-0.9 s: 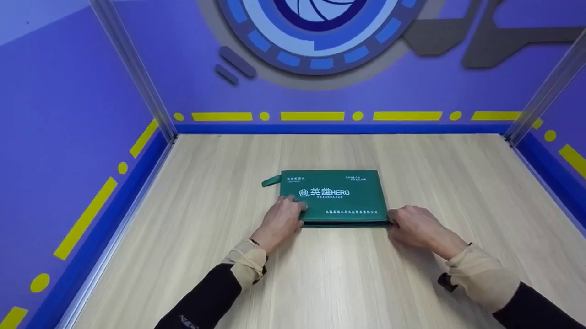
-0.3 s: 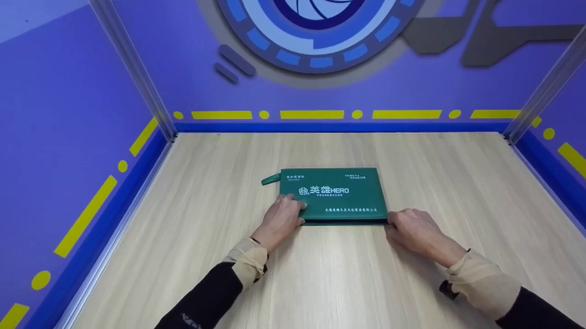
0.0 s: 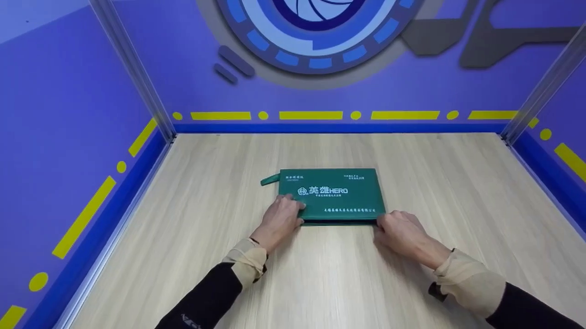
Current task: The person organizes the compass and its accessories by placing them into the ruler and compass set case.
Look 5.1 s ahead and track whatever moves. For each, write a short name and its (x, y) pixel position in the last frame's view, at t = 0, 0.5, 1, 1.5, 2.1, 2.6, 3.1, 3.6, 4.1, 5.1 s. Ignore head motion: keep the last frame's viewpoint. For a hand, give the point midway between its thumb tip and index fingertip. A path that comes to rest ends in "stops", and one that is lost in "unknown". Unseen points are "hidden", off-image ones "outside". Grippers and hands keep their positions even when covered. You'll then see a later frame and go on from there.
left hand: (307, 215) (306, 216) (306, 216) (307, 216) (307, 217) (314, 217) (328, 231) (321, 228) (294, 231) (271, 204)
right hand: (385, 233) (359, 233) (338, 233) (329, 233) (349, 222) (368, 219) (370, 219) (368, 219) stops

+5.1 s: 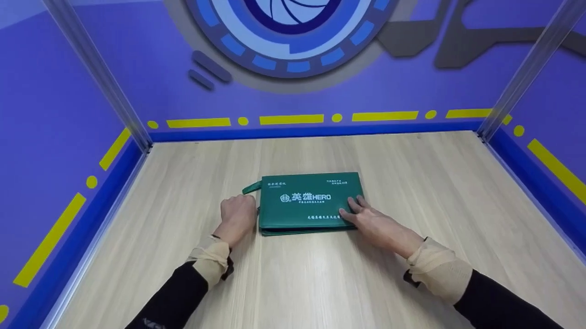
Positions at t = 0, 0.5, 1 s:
left hand: (253, 213) (256, 193) (257, 190)

